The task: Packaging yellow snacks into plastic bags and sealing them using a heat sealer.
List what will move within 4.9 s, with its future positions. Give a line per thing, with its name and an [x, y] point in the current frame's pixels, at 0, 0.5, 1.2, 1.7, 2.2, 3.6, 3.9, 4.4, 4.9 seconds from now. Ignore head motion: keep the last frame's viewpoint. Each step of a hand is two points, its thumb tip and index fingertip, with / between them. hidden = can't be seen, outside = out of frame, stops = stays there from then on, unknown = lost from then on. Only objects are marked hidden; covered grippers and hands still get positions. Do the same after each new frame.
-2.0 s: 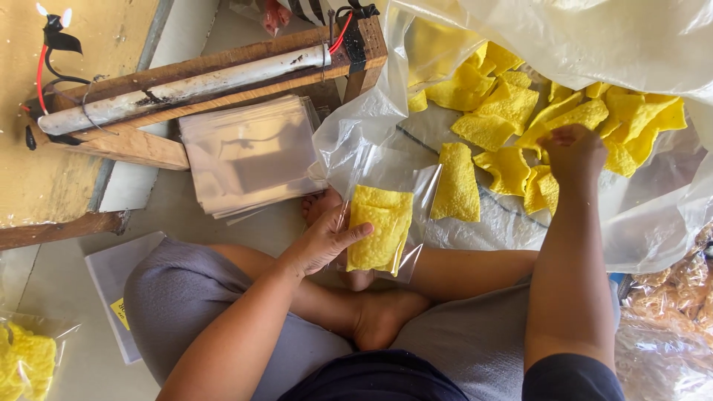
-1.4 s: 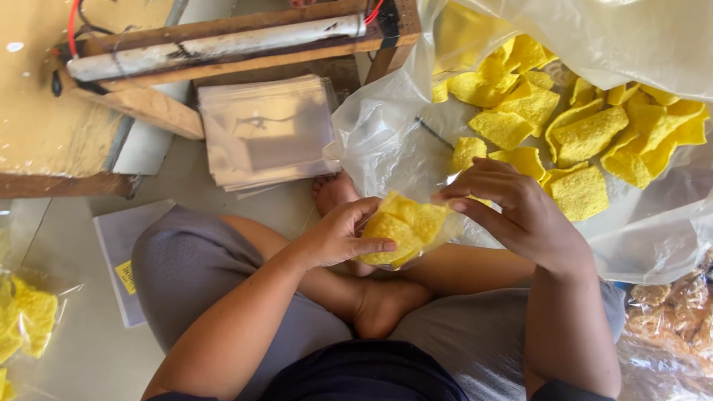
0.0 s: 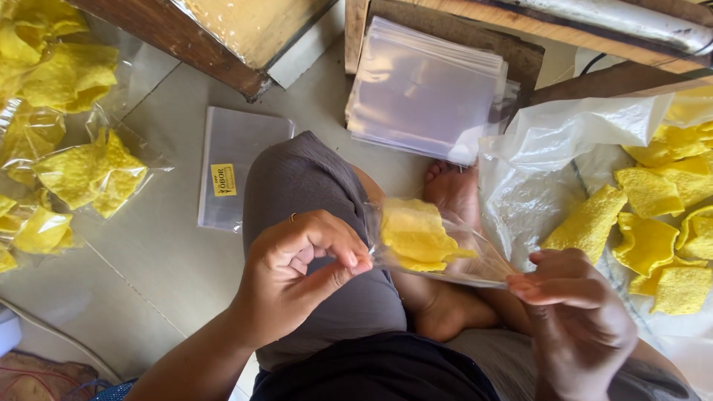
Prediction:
clear plastic bag with yellow snacks: [429, 242] [448, 210] [508, 110] [511, 108] [512, 109] [544, 333] outside [469, 349] hidden
yellow snack cracker: [421, 242] [448, 208] [520, 111] [521, 110] [521, 110] hidden hidden hidden hidden
left hand: [362, 266]/[353, 256] [381, 198]/[387, 187] [467, 30]/[465, 33] [461, 30]/[460, 32] [462, 28]/[462, 32] [480, 352]/[448, 321] [504, 398]/[476, 295] [502, 384]/[513, 294] [522, 374]/[527, 400]
right hand: [517, 290]/[525, 298] [513, 237]/[524, 228] [634, 66]/[629, 84] [631, 64]/[626, 75] [632, 65]/[628, 77] [662, 364]/[669, 347] [470, 234]/[489, 199] [479, 232]/[489, 205] [436, 206]/[443, 210]

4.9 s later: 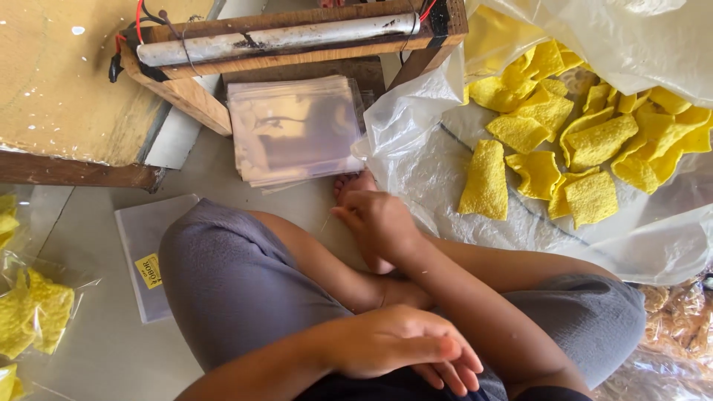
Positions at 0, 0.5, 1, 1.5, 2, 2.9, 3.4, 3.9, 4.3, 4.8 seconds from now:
clear plastic bag: hidden [302, 116] [307, 112] [314, 116] [510, 169] [466, 176] [450, 189] [451, 192] [476, 190] [444, 175]
yellow snack cracker: [592, 198] [592, 198] [592, 198] [592, 198] [592, 198] [592, 198] [581, 198] [632, 170] [576, 139] [500, 169]
left hand: [424, 325]/[453, 344] [334, 176]/[331, 162] [322, 156]/[321, 156] [320, 139]/[324, 134] [445, 181]/[445, 164] [436, 178]/[429, 181] [415, 167]/[414, 134] [418, 178]/[422, 157] [435, 170]/[443, 166] [427, 153]/[431, 151]
right hand: [344, 211]/[354, 210] [464, 193]/[465, 188] [467, 156]/[475, 157] [455, 172]/[469, 150] [546, 171]/[538, 168] [493, 177]/[491, 171] [555, 209]/[599, 183] [602, 196]/[639, 180] [620, 152]/[638, 144] [547, 194]/[573, 184]

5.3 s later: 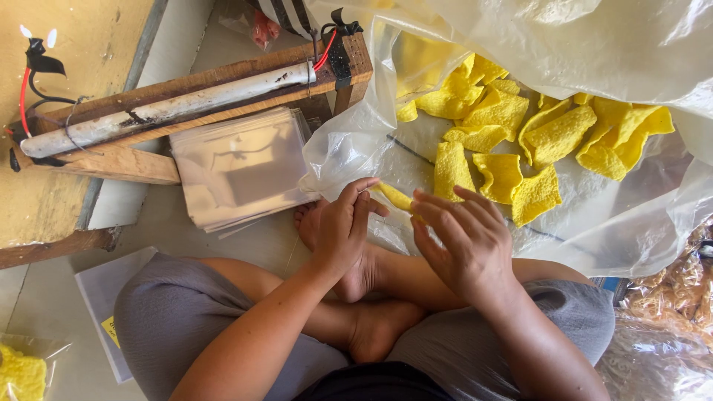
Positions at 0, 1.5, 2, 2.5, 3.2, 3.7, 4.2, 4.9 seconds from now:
clear plastic bag: [384, 217] [391, 219] [400, 208] [399, 210] [397, 223] [391, 229] [380, 224] [293, 310]
yellow snack cracker: [396, 197] [391, 218] [396, 215] [392, 220] [393, 230] [380, 245] [364, 236] hidden
yellow snack cracker: [477, 137] [477, 137] [477, 137] [479, 120] [443, 164] [396, 212] [383, 216] [300, 303]
left hand: [368, 194]/[378, 179] [395, 240]/[382, 203] [389, 220]/[385, 201] [385, 225]/[382, 205] [389, 239]/[390, 213] [387, 237]/[387, 210] [379, 267]/[369, 207] [262, 323]/[247, 297]
right hand: [418, 218]/[419, 206] [418, 209]/[413, 205] [521, 134]/[524, 126] [513, 124]/[511, 117] [491, 150]/[484, 151] [424, 198]/[427, 188] [433, 237]/[441, 208] [350, 318]/[335, 307]

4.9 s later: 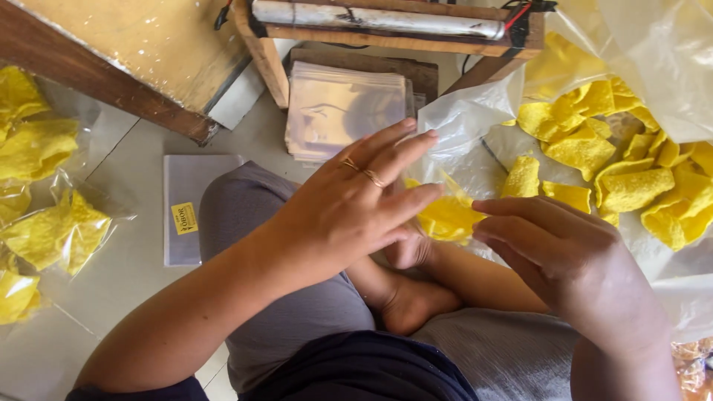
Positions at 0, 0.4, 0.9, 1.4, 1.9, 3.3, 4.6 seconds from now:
clear plastic bag: [446, 214] [391, 182] [387, 158] [377, 139] [393, 102] [399, 99] [348, 203]
yellow snack cracker: [446, 214] [389, 178] [383, 158] [376, 139] [389, 105] [395, 104] [344, 206]
left hand: [406, 217]/[415, 185] [365, 168]/[365, 136] [330, 139]/[328, 137] [328, 130]/[325, 123] [345, 41]/[351, 46] [348, 36]/[353, 42] [287, 167]/[283, 158]
right hand: [492, 241]/[490, 223] [445, 191]/[456, 177] [464, 145]/[474, 142] [442, 142]/[445, 135] [487, 52]/[489, 60] [493, 50]/[495, 58] [422, 247]/[437, 228]

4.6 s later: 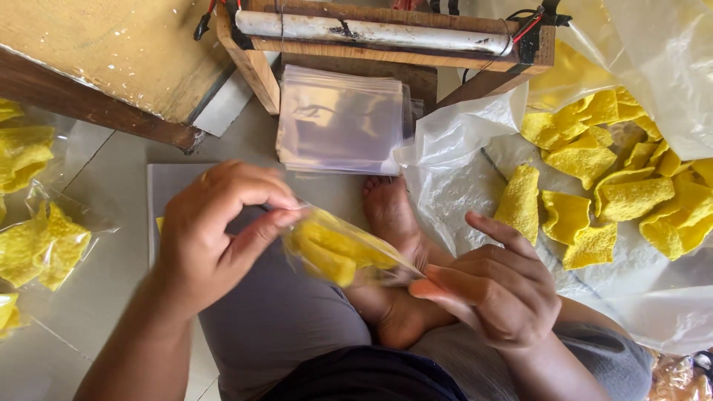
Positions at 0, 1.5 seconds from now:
left hand: [278, 210]/[274, 202] [229, 192]/[257, 176]
right hand: [424, 290]/[440, 272] [357, 174]/[356, 173]

